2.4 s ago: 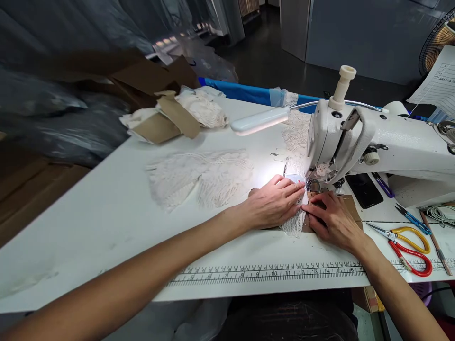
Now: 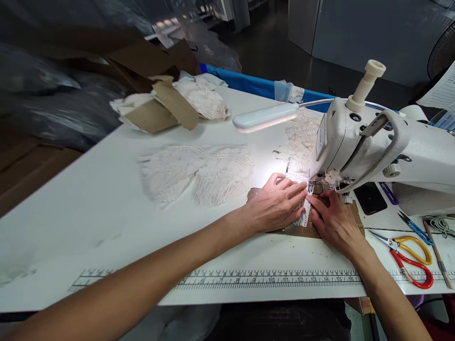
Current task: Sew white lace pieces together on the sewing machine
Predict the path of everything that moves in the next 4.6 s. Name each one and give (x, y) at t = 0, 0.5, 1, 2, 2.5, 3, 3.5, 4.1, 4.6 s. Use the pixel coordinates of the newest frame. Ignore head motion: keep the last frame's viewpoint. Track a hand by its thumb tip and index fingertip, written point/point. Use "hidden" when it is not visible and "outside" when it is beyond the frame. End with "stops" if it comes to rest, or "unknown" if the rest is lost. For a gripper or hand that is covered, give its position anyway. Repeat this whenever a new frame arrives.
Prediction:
small white lace piece: (299, 201) (300, 194) (301, 191) (300, 188) (300, 189) (302, 189) (299, 187) (297, 183) (297, 177)
left hand: (304, 204)/(303, 197) (305, 197)/(304, 190) (301, 194)/(301, 192) (304, 196)/(303, 201) (305, 207)/(301, 211) (304, 206)/(300, 212) (302, 214)/(295, 214) (301, 214)/(303, 201) (303, 212)/(303, 198)
right hand: (312, 210)/(306, 197) (313, 209)/(306, 197) (329, 202)/(320, 193) (315, 212)/(305, 203) (316, 222)/(303, 220) (321, 204)/(309, 199) (318, 210)/(303, 203) (316, 211)/(305, 199) (317, 208)/(310, 196)

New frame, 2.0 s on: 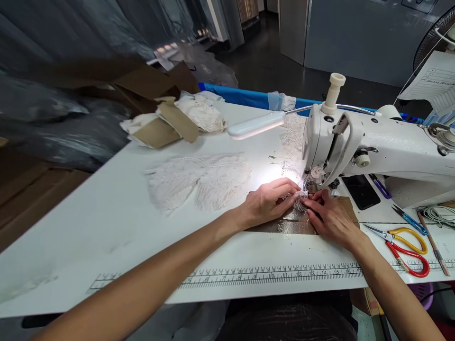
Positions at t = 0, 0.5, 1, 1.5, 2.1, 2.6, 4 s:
small white lace piece: (294, 188) (294, 189) (296, 190) (293, 188) (292, 184) (291, 178) (292, 167)
left hand: (297, 194)/(297, 199) (299, 205)/(296, 210) (298, 204)/(296, 211) (298, 212)/(292, 214) (297, 212)/(299, 201) (298, 211)/(298, 198) (296, 179)/(302, 170)
right hand: (310, 210)/(301, 202) (312, 220)/(299, 218) (316, 202)/(305, 198) (314, 208)/(299, 203) (312, 209)/(300, 199) (312, 206)/(305, 196) (316, 203)/(314, 197)

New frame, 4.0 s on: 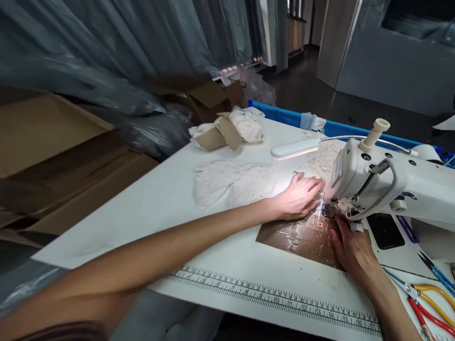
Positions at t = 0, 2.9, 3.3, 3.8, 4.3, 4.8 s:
left hand: (317, 199)/(323, 190) (259, 214)/(275, 207) (225, 170)/(233, 168) (214, 176)/(215, 179) (219, 180)/(234, 175) (215, 177)/(222, 179)
right hand: (334, 228)/(331, 220) (315, 270)/(310, 257) (310, 244)/(309, 229) (244, 179)/(240, 172) (243, 190)/(236, 188) (245, 188)/(237, 182)

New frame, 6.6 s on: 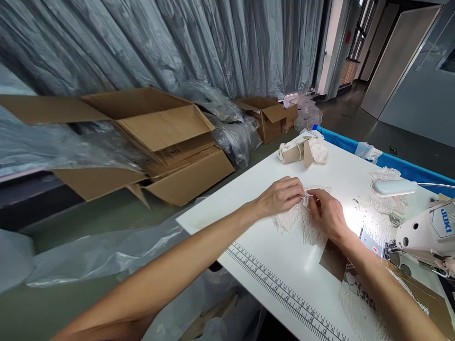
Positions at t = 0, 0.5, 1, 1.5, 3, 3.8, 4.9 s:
right hand: (312, 198)/(306, 193) (313, 200)/(309, 201) (317, 195)/(313, 191) (310, 200)/(309, 200) (310, 200)/(308, 203) (312, 198)/(307, 197) (313, 198)/(310, 201)

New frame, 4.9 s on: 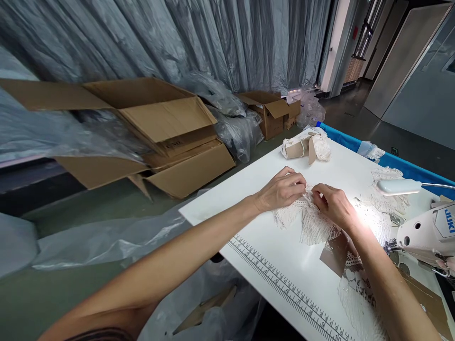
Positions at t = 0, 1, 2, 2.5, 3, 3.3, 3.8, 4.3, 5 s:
left hand: (303, 188)/(300, 195) (307, 193)/(306, 197) (307, 187)/(305, 188) (314, 193)/(318, 193) (312, 193)/(311, 190) stops

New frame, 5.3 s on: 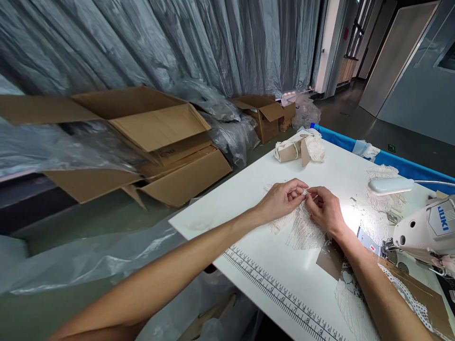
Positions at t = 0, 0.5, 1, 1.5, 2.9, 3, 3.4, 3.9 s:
small white lace piece: (305, 224) (304, 224) (305, 224) (305, 222) (308, 222) (309, 222) (330, 243) (354, 264)
left hand: (304, 196)/(307, 191) (302, 196)/(307, 195) (303, 193)/(303, 197) (303, 194)/(302, 196) (312, 204)/(313, 190) (314, 205)/(318, 194) (345, 223)/(350, 217) (378, 251)/(382, 253)
right hand: (309, 197)/(307, 196) (308, 193)/(307, 198) (321, 185)/(316, 186) (312, 197)/(307, 198) (318, 193)/(316, 188) (320, 193)/(317, 187) (357, 228)/(351, 218) (380, 254)/(371, 252)

